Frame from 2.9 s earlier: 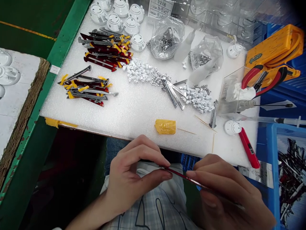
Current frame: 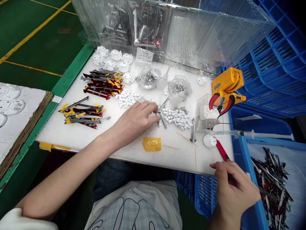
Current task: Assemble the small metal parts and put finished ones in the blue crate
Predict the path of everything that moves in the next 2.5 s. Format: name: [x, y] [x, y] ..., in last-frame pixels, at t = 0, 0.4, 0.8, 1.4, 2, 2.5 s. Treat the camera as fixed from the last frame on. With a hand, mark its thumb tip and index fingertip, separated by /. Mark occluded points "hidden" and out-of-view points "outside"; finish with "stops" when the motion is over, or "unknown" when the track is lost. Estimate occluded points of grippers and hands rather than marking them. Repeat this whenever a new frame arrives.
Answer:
silver metal strip: [157, 118] [153, 120] [147, 110] [157, 170] [161, 179] [162, 180]
left hand: [150, 116]/[156, 122] [150, 117]/[151, 123] [146, 110]/[150, 115] [158, 167]/[160, 173] [158, 173]/[161, 179] [161, 175]/[162, 180]
right hand: [212, 160]/[209, 169] [200, 153]/[195, 163] [202, 151]/[193, 161] [161, 175]/[162, 166] unknown

